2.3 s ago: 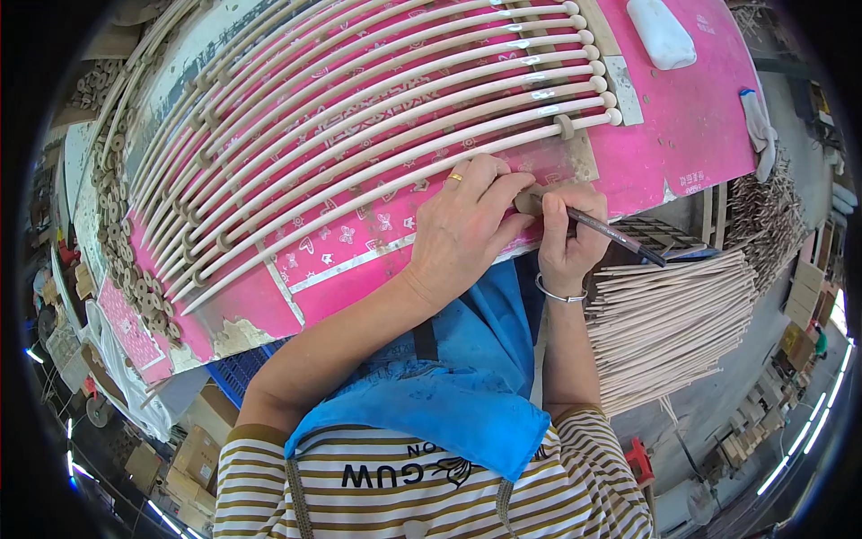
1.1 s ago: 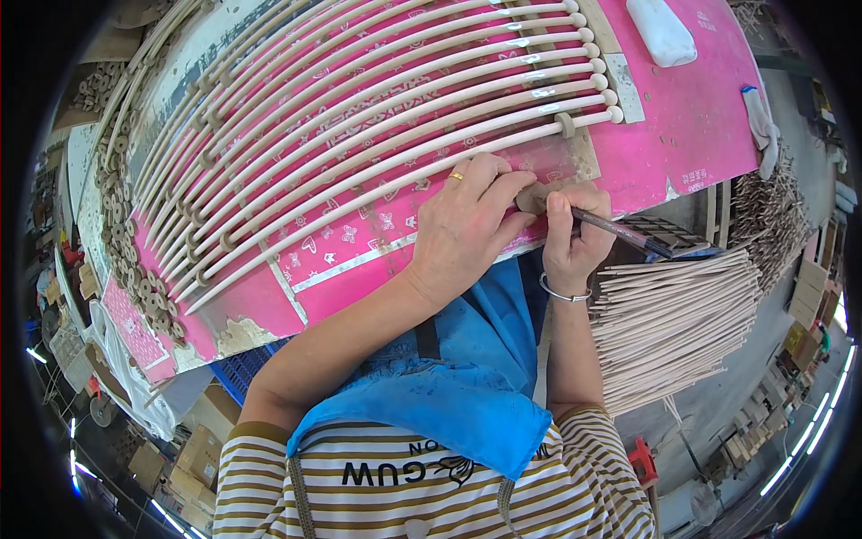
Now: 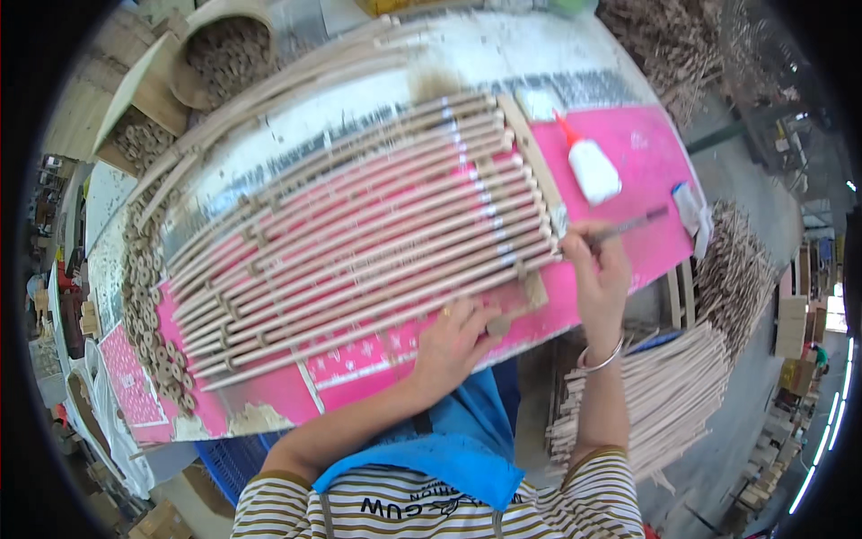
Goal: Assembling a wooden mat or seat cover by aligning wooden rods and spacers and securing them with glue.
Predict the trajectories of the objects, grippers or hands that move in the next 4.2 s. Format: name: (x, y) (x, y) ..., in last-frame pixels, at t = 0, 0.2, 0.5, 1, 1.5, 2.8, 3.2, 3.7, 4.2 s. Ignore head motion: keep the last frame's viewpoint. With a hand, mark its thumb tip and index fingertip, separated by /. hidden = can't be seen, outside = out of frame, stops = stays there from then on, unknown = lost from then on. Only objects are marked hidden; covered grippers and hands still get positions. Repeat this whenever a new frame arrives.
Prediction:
dark metal hand tool: (622, 226) (542, 46) (503, 27) (508, 12) outside outside hidden hidden hidden
small round wooden disc: (497, 326) (497, 343) (428, 273) (411, 255) (402, 249) (454, 99) (500, 22) hidden hidden
left hand: (491, 340)/(492, 313) (493, 360)/(493, 326) (429, 299)/(424, 256) (413, 278)/(408, 237) (404, 270)/(398, 231) (348, 275)/(344, 239) (318, 262)/(322, 237) (293, 296)/(294, 273) (315, 350)/(314, 330)
right hand: (565, 230)/(570, 222) (542, 90)/(549, 76) (508, 43)/(513, 43) (516, 22)/(521, 24) (502, 22)/(496, 10) (456, 117)/(463, 96) (493, 28)/(509, 15) (527, 134)/(518, 120) (550, 297)/(547, 286)

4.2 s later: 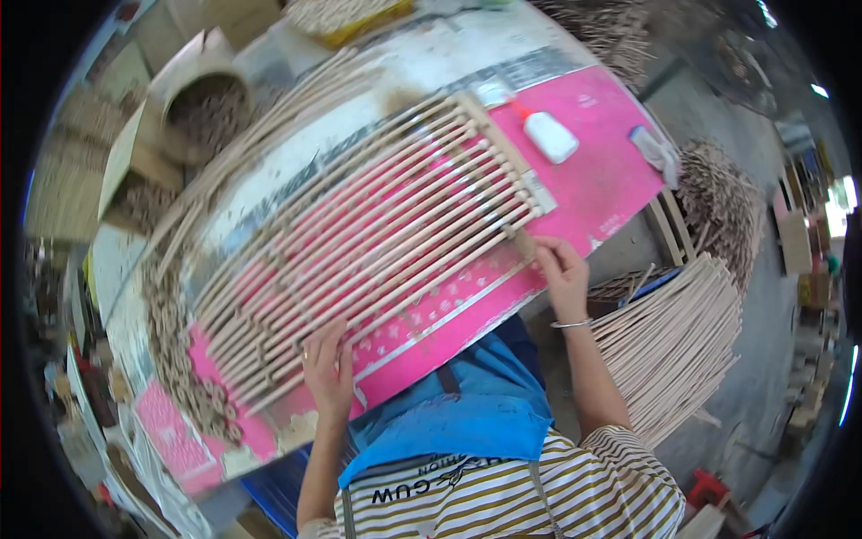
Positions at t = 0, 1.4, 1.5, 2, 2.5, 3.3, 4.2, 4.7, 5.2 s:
ball-tipped wooden rod with ring: (388, 303) hidden hidden (515, 232) (524, 237) (477, 247) (458, 296) (431, 320) (420, 327)
left hand: (342, 348)/(337, 329) (341, 263)/(328, 244) (370, 288)/(361, 268) (377, 294)/(368, 261) (337, 298)/(342, 256) (407, 297)/(398, 276) (453, 328)/(465, 300) (421, 350)/(428, 324) (418, 350)/(423, 328)
right hand: (533, 250)/(528, 241) (468, 246)/(464, 232) (456, 248)/(438, 233) (557, 235)/(530, 238) (596, 242)/(579, 247) (556, 246)/(535, 249) (549, 270)/(540, 259) (540, 271)/(527, 255) (520, 264)/(514, 263)

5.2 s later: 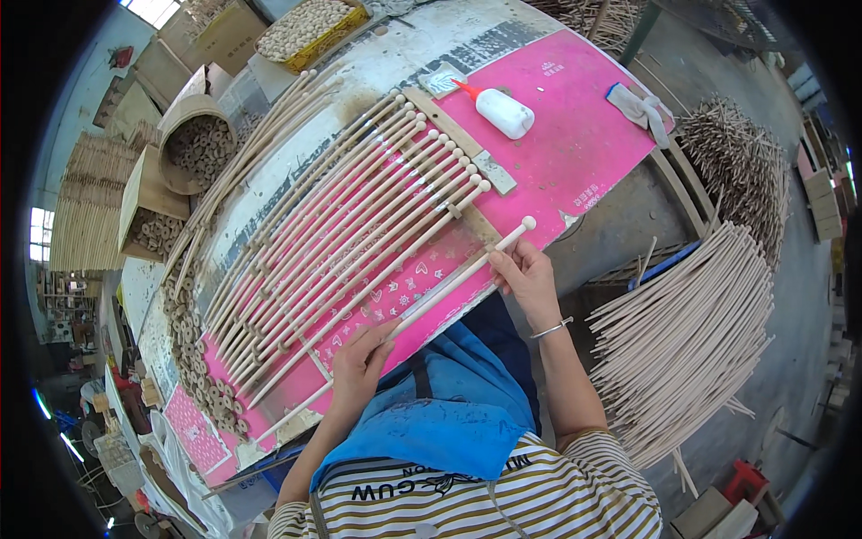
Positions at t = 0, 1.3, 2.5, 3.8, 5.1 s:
ball-tipped wooden rod with ring: (403, 323) (380, 313) stops
ball-tipped wooden rod with ring: (354, 269) (354, 269) (396, 292) (402, 325) (398, 320)
left hand: (390, 346)/(395, 325) (339, 303)/(337, 284) (328, 346)/(322, 333) (375, 351)/(376, 337) (395, 322)/(392, 307)
right hand: (490, 254)/(489, 253) (495, 241)/(495, 226) (491, 223)/(475, 232) (486, 264)/(476, 246) (492, 249)/(498, 230)

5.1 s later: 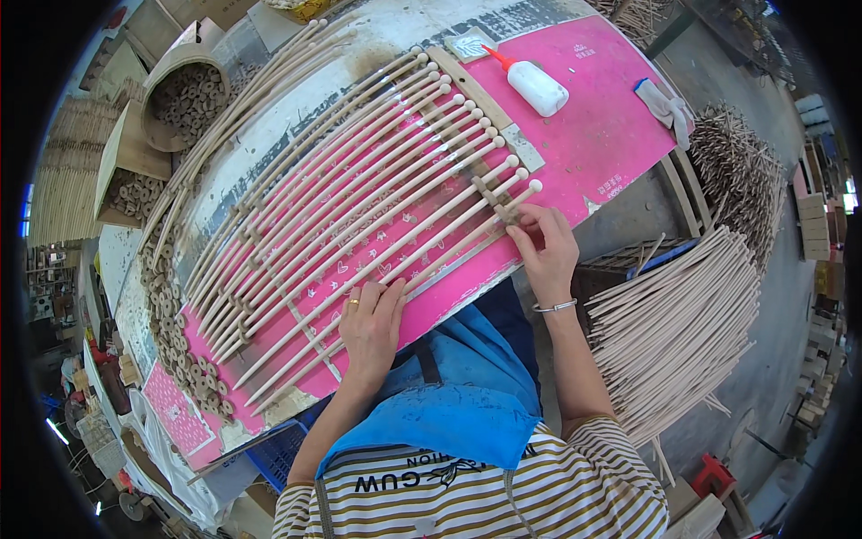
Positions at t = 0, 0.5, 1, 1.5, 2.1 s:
ball-tipped wooden rod with ring: (352, 244) (352, 244) (361, 265) (385, 268) (386, 282)
left hand: (402, 298)/(400, 282) (346, 278)/(341, 255) (337, 292)/(342, 269) (269, 346)/(248, 315) (377, 309)/(356, 258)
right hand: (513, 228)/(521, 209) (527, 228)/(530, 216) (454, 240)/(441, 238) (525, 187)/(503, 202) (395, 278)/(384, 262)

